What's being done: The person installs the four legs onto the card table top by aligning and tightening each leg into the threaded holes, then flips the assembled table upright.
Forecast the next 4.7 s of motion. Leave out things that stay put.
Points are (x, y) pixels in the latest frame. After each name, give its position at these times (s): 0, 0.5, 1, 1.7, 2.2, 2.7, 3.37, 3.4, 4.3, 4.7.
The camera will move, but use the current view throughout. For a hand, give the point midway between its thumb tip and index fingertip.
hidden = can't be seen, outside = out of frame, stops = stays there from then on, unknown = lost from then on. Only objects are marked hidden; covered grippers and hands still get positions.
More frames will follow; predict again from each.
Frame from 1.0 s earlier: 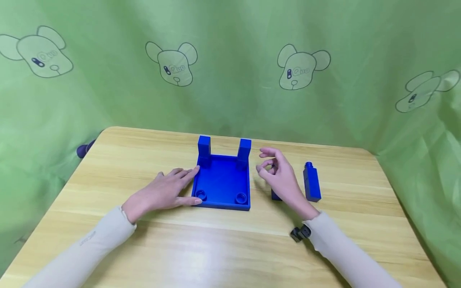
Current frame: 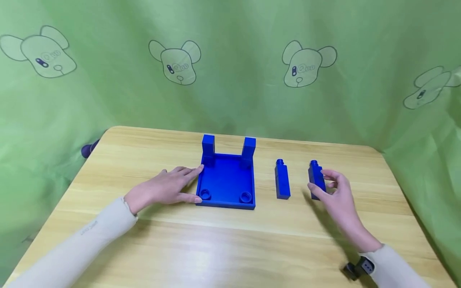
blue threaded table leg: (317, 180) (318, 180) (317, 180) (324, 180) (334, 180) (330, 177) (299, 169) (297, 169) (231, 175) (213, 179)
right hand: (327, 177) (331, 185) (333, 191) (343, 188) (356, 178) (349, 171) (316, 160) (314, 160) (248, 166) (231, 169)

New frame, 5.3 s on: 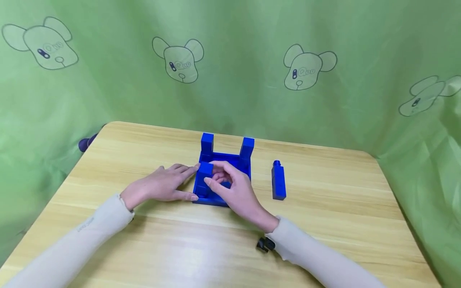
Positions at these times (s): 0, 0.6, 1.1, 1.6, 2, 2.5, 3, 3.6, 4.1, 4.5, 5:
right hand: (219, 172) (213, 175) (214, 177) (213, 178) (214, 180) (214, 180) (211, 179) (214, 180) (212, 178) (214, 183) (213, 183)

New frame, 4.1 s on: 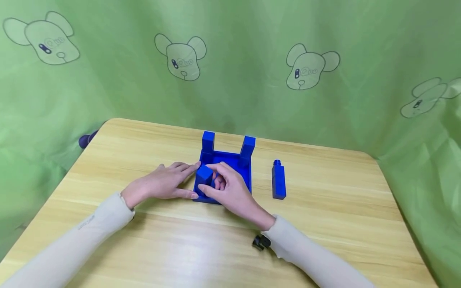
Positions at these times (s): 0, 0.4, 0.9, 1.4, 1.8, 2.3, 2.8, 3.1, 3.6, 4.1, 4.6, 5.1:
right hand: (213, 177) (215, 182) (214, 181) (211, 179) (214, 182) (215, 181) (229, 182) (246, 183) (277, 185) (291, 184) (294, 187) (298, 189)

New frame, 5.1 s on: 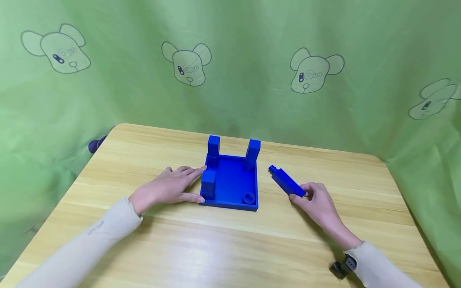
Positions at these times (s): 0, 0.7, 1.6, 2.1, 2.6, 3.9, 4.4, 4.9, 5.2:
blue threaded table leg: (287, 182) (299, 183) (275, 179) (262, 184) (257, 186) (256, 188) stops
right hand: (305, 193) (319, 180) (291, 173) (277, 176) (268, 180) (266, 189) stops

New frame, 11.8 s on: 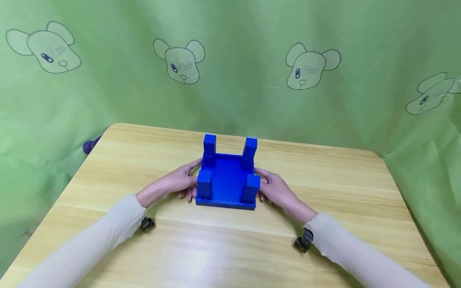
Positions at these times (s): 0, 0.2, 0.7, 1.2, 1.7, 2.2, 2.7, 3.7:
blue square table top: (226, 181) (226, 181) (227, 181) (228, 175) (229, 165) (232, 160) (232, 164) (237, 171)
blue threaded table leg: (205, 184) (205, 184) (204, 185) (204, 191) (202, 197) (203, 205) (207, 194) (210, 208)
blue threaded table leg: (251, 189) (251, 189) (251, 189) (252, 194) (253, 202) (253, 210) (248, 196) (253, 212)
left hand: (215, 168) (215, 169) (217, 167) (214, 161) (212, 150) (209, 164) (209, 162) (215, 163)
right hand: (265, 174) (264, 174) (263, 174) (265, 169) (267, 172) (277, 167) (275, 166) (279, 164)

